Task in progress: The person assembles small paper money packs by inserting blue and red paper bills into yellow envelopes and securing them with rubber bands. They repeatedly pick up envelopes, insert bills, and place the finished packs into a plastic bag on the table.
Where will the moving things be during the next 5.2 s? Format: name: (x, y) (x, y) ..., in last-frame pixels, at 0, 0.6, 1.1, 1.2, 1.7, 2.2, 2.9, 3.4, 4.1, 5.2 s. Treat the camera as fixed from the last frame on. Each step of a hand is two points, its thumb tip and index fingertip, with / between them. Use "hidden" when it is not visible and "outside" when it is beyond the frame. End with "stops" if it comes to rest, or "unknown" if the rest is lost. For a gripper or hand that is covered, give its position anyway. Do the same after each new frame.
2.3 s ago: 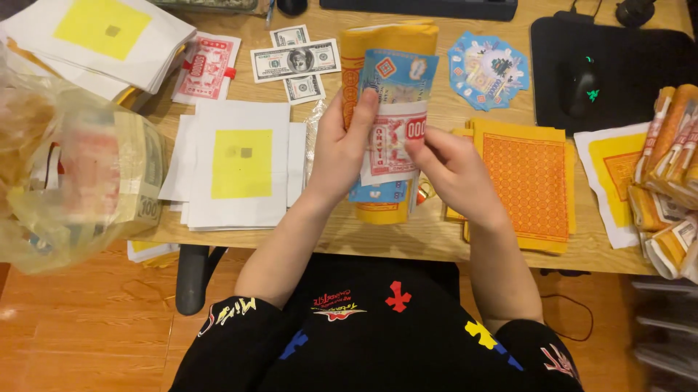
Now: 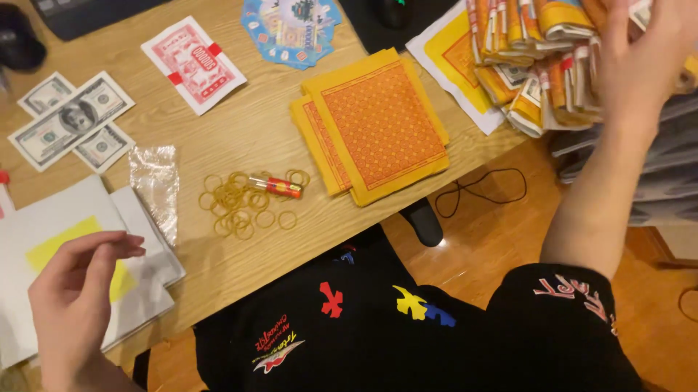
white paper sheets with yellow square: (68, 256) (82, 272) (91, 261) (66, 261) outside (335, 147) (312, 138) (310, 139) (320, 158) (310, 172)
yellow-orange patterned paper wrapper: (380, 125) (374, 110) (381, 116) (384, 114) (378, 118) (375, 72) (362, 170) (267, 61) (251, 124) (278, 121)
left hand: (109, 242)/(123, 241) (69, 290)/(17, 286) (55, 293)/outside (33, 298)/(30, 276) outside (295, 156)/(287, 143) (251, 126)/(245, 125) (251, 131)/(244, 130) (256, 166)/(261, 157) (221, 223)/(214, 169)
right hand: outside (391, 93)/(407, 74) (396, 97)/(421, 96) (397, 97)/(418, 90) (399, 99)/(408, 90) (389, 115)/(397, 48) (364, 114)/(353, 66) (349, 118)/(350, 74) (381, 124)/(374, 109) (377, 133)/(360, 106)

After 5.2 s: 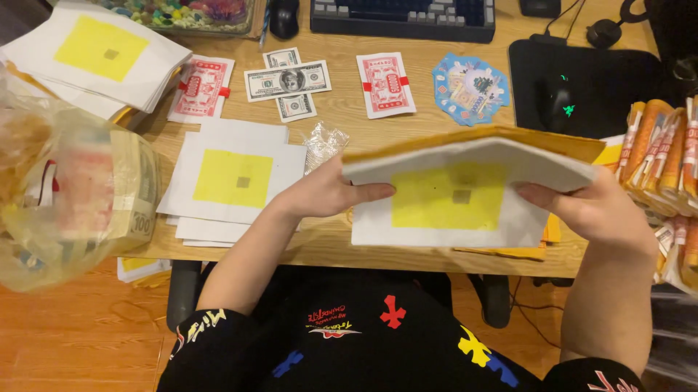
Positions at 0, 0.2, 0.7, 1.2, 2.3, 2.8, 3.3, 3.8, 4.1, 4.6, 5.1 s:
white paper sheets with yellow square: (453, 196) (454, 213) (459, 254) (420, 181) hidden hidden hidden hidden hidden hidden hidden
yellow-orange patterned paper wrapper: (474, 144) (445, 226) (438, 232) (391, 185) (363, 170) (367, 175) (367, 177) (343, 150) (340, 151) (222, 127) (217, 124)
blue paper bill: hidden hidden hidden hidden (472, 89) (470, 91) (478, 62) (410, 114) (352, 149) (213, 125) (209, 122)
left hand: (392, 192)/(407, 153) (328, 204)/(390, 221) (426, 205)/(437, 207) (376, 164)/(373, 158) (354, 169)/(357, 148) (360, 171)/(363, 152) (357, 171)/(363, 156) (333, 150)/(332, 140) (326, 150)/(329, 137) (216, 138)/(208, 121) (208, 134)/(203, 112)
right hand: (527, 194)/(520, 169) (539, 220)/(500, 215) (463, 185)/(437, 174) (445, 140)/(418, 117) (483, 103)/(466, 78) (476, 108)/(478, 92) (479, 74)/(491, 62) (410, 111)/(404, 112) (343, 145)/(348, 116) (285, 72)/(290, 74) (302, 97)/(275, 66)

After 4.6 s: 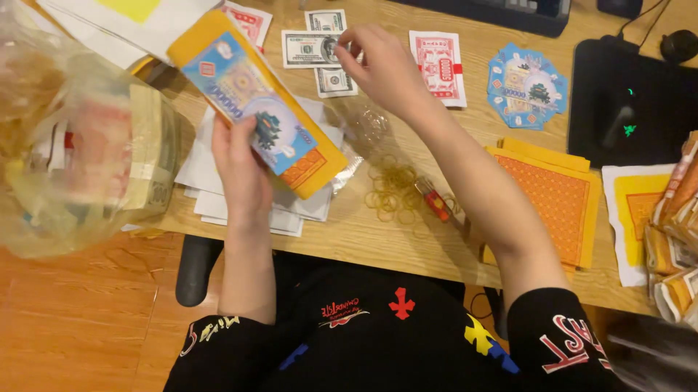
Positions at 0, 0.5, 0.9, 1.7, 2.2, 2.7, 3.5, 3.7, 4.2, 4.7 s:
yellow-orange patterned paper wrapper: (258, 106) (254, 102) (256, 102) (314, 129) (322, 144) (310, 135) (353, 148) (350, 143) (380, 170) (379, 170)
blue paper bill: (250, 102) (245, 98) (247, 98) (302, 128) (313, 143) (298, 133) (344, 145) (341, 139) (374, 166) (376, 154)
imitation hundred-dollar bill: (322, 48) (324, 49) (332, 25) (351, 104) hidden hidden hidden hidden hidden hidden
red and white banded paper bills: (438, 69) (438, 69) (438, 69) (438, 69) (438, 69) (436, 72) (411, 154) (416, 155) (443, 191) (394, 199)
left hand: (251, 119)/(243, 96) (244, 113)/(239, 85) (245, 112)/(243, 86) (304, 138)/(302, 117) (315, 151)/(316, 118) (299, 145)/(302, 126) (345, 149)/(350, 143) (342, 146)/(347, 139) (374, 169)/(376, 153) (368, 171)/(364, 149)
right hand: (338, 50)/(342, 53) (343, 76)/(318, 34) (342, 30)/(320, 5) (361, 124)/(338, 117) (347, 144)/(333, 133) (452, 112)/(428, 79) (421, 150)/(423, 153) (480, 256)/(418, 150) (407, 205)/(431, 158) (355, 241)/(406, 163)

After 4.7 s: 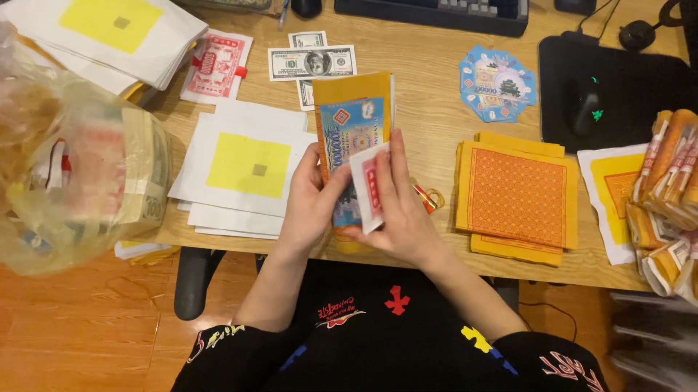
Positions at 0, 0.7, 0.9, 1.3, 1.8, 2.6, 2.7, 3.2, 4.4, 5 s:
yellow-orange patterned paper wrapper: (356, 161) (377, 171) (381, 168) (278, 134) (320, 162) (379, 199) (386, 199) (413, 189) (449, 156) (468, 117)
blue paper bill: (351, 147) (377, 150) (380, 153) (265, 118) (315, 140) (374, 172) (380, 172) (411, 184) hidden (479, 92)
red and white banded paper bills: (373, 187) (381, 192) (384, 191) (296, 154) (332, 181) (380, 217) (386, 217) (410, 211) hidden (450, 139)
rubber band: hidden hidden hidden (391, 186) (393, 186) (412, 203) (417, 205) (428, 209) hidden (449, 137)
left hand: (346, 164)/(341, 144) (357, 167)/(361, 144) (367, 178)/(360, 156) (272, 143)/(260, 114) (314, 162)/(316, 140) (369, 192)/(379, 179) (375, 192)/(384, 177) (400, 201)/(398, 173) (354, 136)/(378, 143) (408, 148)/(409, 104)
right hand: (340, 231)/(379, 151) (390, 171)/(386, 150) (388, 171)/(392, 166) (391, 209)/(391, 189) (395, 190)/(396, 182) (427, 189)/(439, 211) (434, 187)/(419, 207) (411, 200)/(435, 151) (451, 161)/(465, 152) (465, 144)/(458, 138)

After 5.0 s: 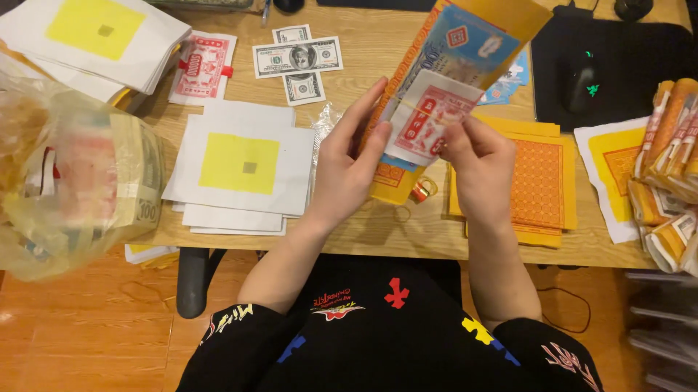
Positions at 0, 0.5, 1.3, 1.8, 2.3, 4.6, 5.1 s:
yellow-orange patterned paper wrapper: (447, 93) (429, 109) (509, 147) hidden hidden hidden hidden
blue paper bill: (456, 65) (438, 78) hidden hidden hidden hidden hidden
red and white banded paper bills: (433, 118) (428, 131) (536, 178) hidden hidden hidden hidden
left hand: (386, 127)/(383, 82) (392, 137)/(382, 93) (381, 155)/(385, 126) (312, 148)/(317, 137) (263, 134)/(270, 132) unknown
right hand: (448, 121)/(442, 116) (440, 141)/(444, 147) (543, 218)/(535, 153) unknown

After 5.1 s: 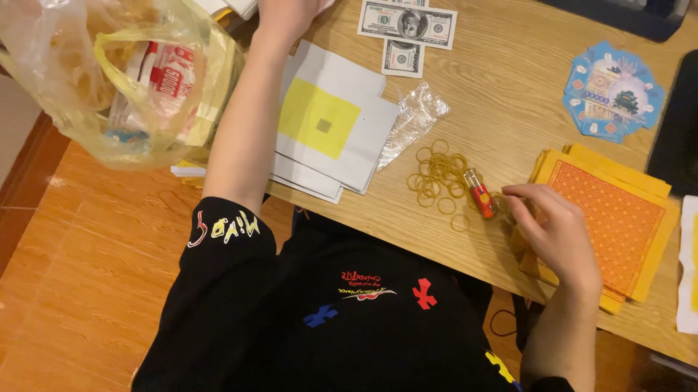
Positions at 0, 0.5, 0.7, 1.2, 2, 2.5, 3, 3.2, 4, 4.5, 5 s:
red and white banded paper bills: (166, 76) (166, 76) (166, 76) (166, 76) (161, 59) (88, 39) (455, 159) (507, 195) (496, 190) stops
translucent yellow plastic bag: (125, 74) (125, 74) (125, 74) (126, 43) (121, 45) (184, 67) stops
right hand: (511, 200)/(504, 195) (529, 199)/(519, 196) (525, 201)/(515, 198) (527, 201)/(519, 197) (525, 204)/(516, 199) (525, 203)/(515, 198) (489, 205)/(492, 171) (542, 186)/(556, 169) (471, 215)/(527, 146) (484, 214)/(527, 149) (478, 214)/(517, 148)

